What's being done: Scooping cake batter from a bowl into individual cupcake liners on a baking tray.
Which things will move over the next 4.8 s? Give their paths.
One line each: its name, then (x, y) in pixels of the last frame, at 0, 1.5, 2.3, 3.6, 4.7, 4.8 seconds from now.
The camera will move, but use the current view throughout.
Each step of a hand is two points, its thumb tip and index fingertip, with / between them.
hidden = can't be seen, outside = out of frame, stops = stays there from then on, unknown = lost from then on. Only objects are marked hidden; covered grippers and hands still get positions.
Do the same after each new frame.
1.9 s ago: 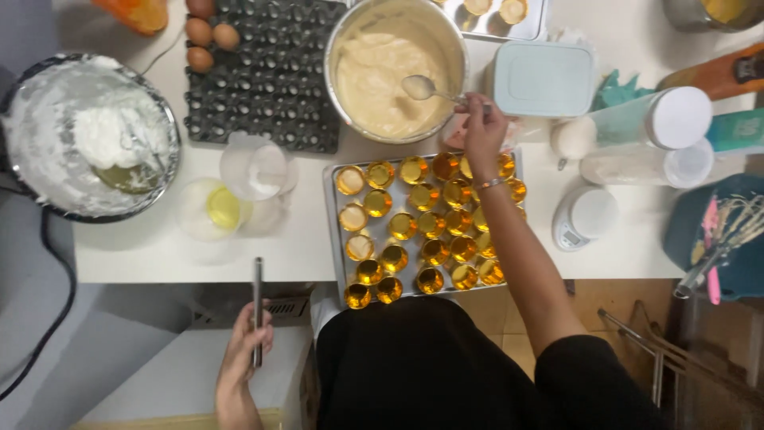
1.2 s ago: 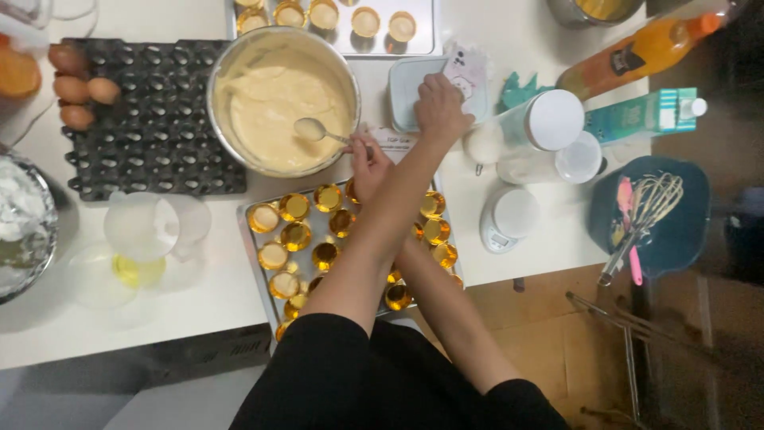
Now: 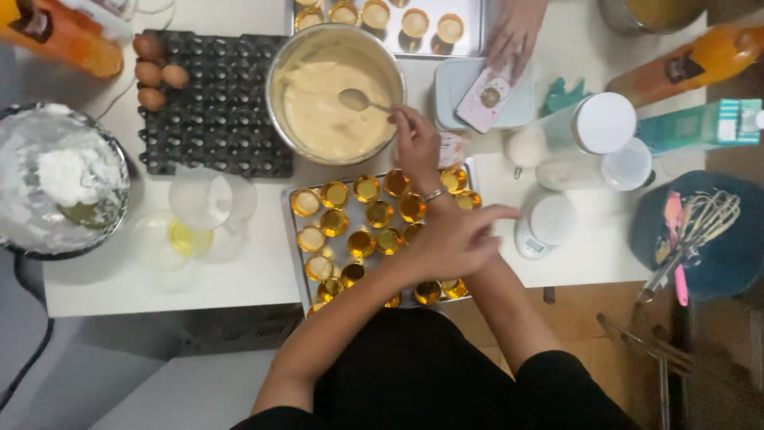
metal spoon: (377, 106) (361, 101) (407, 121) (392, 117) (358, 152) (361, 158)
gold foil cupcake liner: (334, 222) (334, 222) (339, 205) (345, 124) (299, 113) (296, 112)
left hand: (495, 243)/(518, 213) (326, 263)/(324, 236) (350, 224)/(339, 185) (359, 139)/(336, 106) (315, 125)/(285, 97) (313, 125)/(282, 97)
right hand: (399, 116)/(395, 109) (401, 97)/(394, 99) (443, 122)/(435, 121) (434, 139)/(425, 129) (382, 155)/(378, 151) (384, 157)/(379, 154)

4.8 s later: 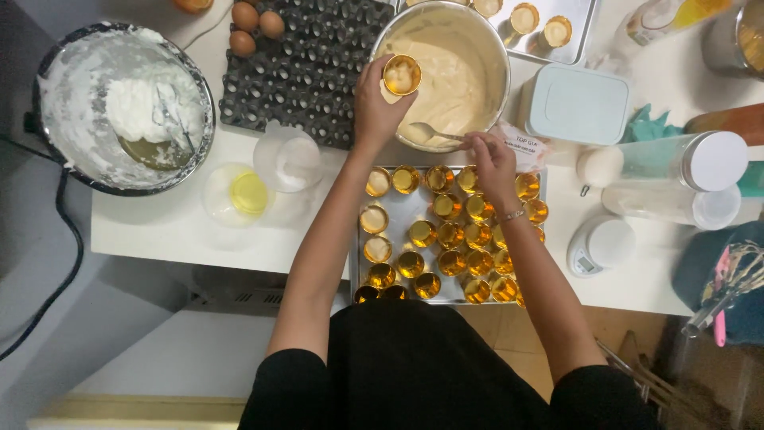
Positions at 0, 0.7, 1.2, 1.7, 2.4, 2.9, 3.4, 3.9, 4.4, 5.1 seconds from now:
metal spoon: (448, 136) (494, 99) (476, 105) (493, 100) (463, 129) (466, 129) (478, 105) (475, 109) (483, 105) (506, 103)
gold foil cupcake liner: (401, 75) (426, 91) (436, 90) (432, 93) (406, 75) (393, 73) (427, 93) (432, 92) (428, 91) (413, 83)
left hand: (413, 92)/(393, 56) (436, 109)/(421, 70) (447, 110)/(431, 69) (442, 111)/(429, 70) (416, 91)/(396, 58) (405, 88)/(381, 56) (439, 111)/(421, 76) (443, 111)/(424, 75) (438, 109)/(422, 70) (422, 100)/(405, 65)
right hand: (474, 140)/(467, 136) (537, 120)/(528, 110) (504, 138)/(498, 131) (541, 113)/(528, 107) (483, 136)/(479, 131) (504, 131)/(494, 132) (511, 132)/(504, 123) (503, 143)/(498, 136) (508, 136)/(502, 130) (541, 113)/(531, 108)

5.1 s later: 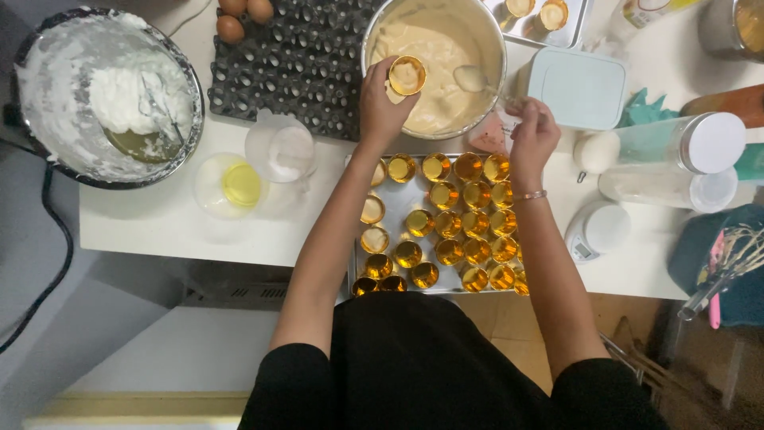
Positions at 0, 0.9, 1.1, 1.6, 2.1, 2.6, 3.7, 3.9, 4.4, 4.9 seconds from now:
metal spoon: (500, 94) (480, 108) (489, 94) (486, 95) (504, 87) (514, 100) (430, 108) (434, 117) (471, 102) (496, 96)
gold foil cupcake liner: (406, 75) (394, 74) (414, 83) (426, 86) (429, 86) (412, 173) (399, 208) stops
gold foil cupcake liner: (401, 167) (401, 167) (401, 167) (401, 167) (401, 167) (401, 167) (401, 167) (404, 165) (394, 112) (428, 87)
left hand: (416, 92)/(398, 57) (404, 91)/(384, 56) (422, 101)/(405, 62) (436, 104)/(419, 64) (437, 103)/(422, 69) (415, 186)/(415, 147) (405, 185)/(394, 163) (404, 184)/(396, 164) (406, 130)/(386, 91) (439, 106)/(420, 63)
right hand: (536, 104)/(525, 100) (522, 115)/(508, 116) (537, 108)/(523, 106) (532, 104)/(520, 99) (548, 100)/(535, 95) (556, 110)/(545, 106) (444, 117)/(439, 109) (455, 120)/(449, 117) (511, 107)/(498, 104) (541, 125)/(532, 114)

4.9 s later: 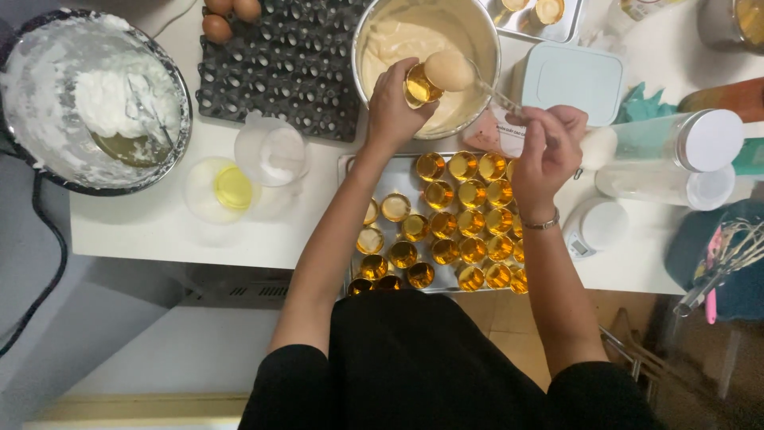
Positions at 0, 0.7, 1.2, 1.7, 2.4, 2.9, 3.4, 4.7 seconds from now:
metal spoon: (492, 93) (502, 88) (484, 79) (437, 123) (487, 94) (496, 95) (509, 85) (471, 100)
gold foil cupcake liner: (423, 84) (426, 82) (392, 70) (373, 64) (389, 70) (398, 77) (409, 76) (424, 82)
left hand: (435, 103)/(414, 59) (437, 101)/(419, 58) (401, 91)/(386, 47) (384, 83)/(360, 39) (398, 89)/(378, 46) (405, 92)/(388, 51) (416, 93)/(399, 50) (436, 100)/(417, 57)
right hand: (538, 122)/(530, 112) (541, 117)/(533, 108) (527, 91)/(517, 86) (470, 128)/(462, 125) (531, 105)/(520, 103) (540, 104)/(529, 101) (556, 98)/(543, 93) (497, 134)/(491, 126)

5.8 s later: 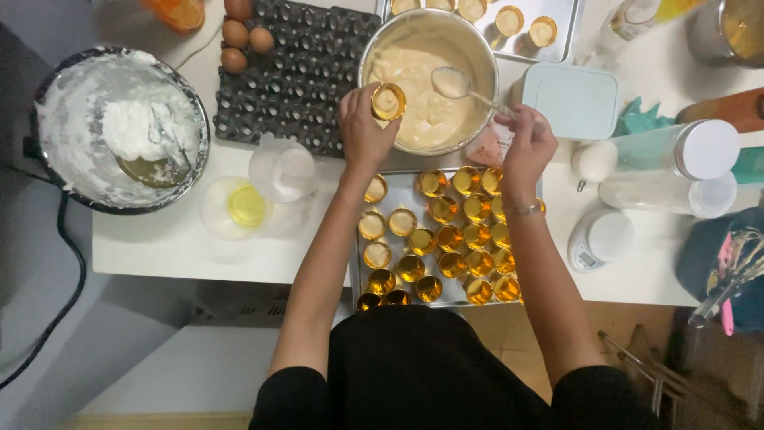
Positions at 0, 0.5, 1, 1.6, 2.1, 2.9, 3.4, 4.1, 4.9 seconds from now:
metal spoon: (482, 100) (438, 143) (479, 124) (472, 116) (481, 115) (502, 111) (481, 101) (430, 136) (491, 113)
gold foil cupcake liner: (387, 102) (371, 98) (391, 107) (421, 113) (421, 114) (400, 190) hidden hidden (404, 192)
gold foil cupcake liner: (432, 183) (432, 183) (432, 183) (432, 183) (432, 183) (432, 183) (432, 183) (436, 190) (409, 119)
left hand: (397, 119)/(378, 85) (382, 112)/(358, 80) (401, 121)/(380, 87) (432, 128)/(415, 91) (432, 131)/(414, 92) (404, 210)/(403, 175) (419, 208)/(422, 174) (429, 209)/(435, 175) (424, 134)/(401, 95)
right hand: (524, 113)/(512, 110) (459, 149)/(455, 144) (521, 130)/(510, 129) (514, 131)/(505, 127) (528, 122)/(517, 118) (542, 120)/(534, 117) (509, 111)/(505, 105) (453, 139)/(446, 138) (541, 127)/(528, 122)

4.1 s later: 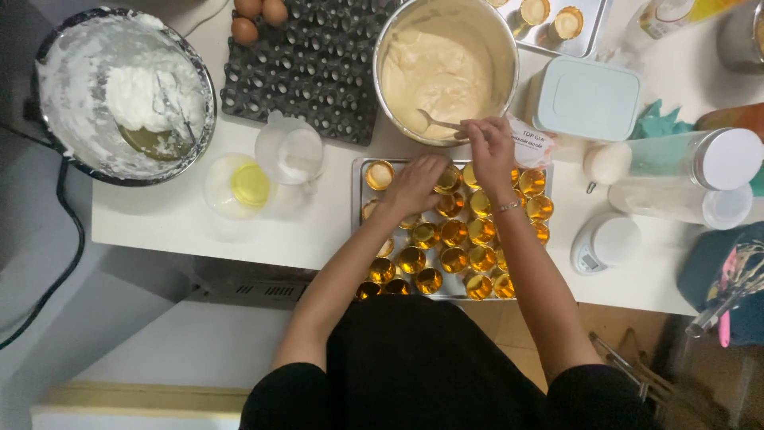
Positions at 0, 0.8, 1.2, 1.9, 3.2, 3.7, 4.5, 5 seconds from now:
metal spoon: (444, 124) (512, 103) (490, 116) (515, 99) (438, 118) (493, 109) (473, 115) (481, 113)
gold foil cupcake liner: (446, 179) (426, 104) (443, 101) (436, 97) (362, 76) (403, 93) (429, 98) (429, 100)
left hand: (437, 199)/(445, 165) (439, 121)/(419, 79) (453, 120)/(436, 80) (447, 114)/(434, 78) (380, 89)/(350, 61) (411, 107)/(391, 74) (440, 118)/(424, 79) (441, 118)/(422, 84)
right hand: (468, 129)/(461, 127) (562, 121)/(549, 115) (520, 158)/(513, 148) (563, 117)/(551, 109) (461, 121)/(453, 117) (534, 125)/(521, 120) (501, 151)/(496, 144) (511, 144)/(505, 137)

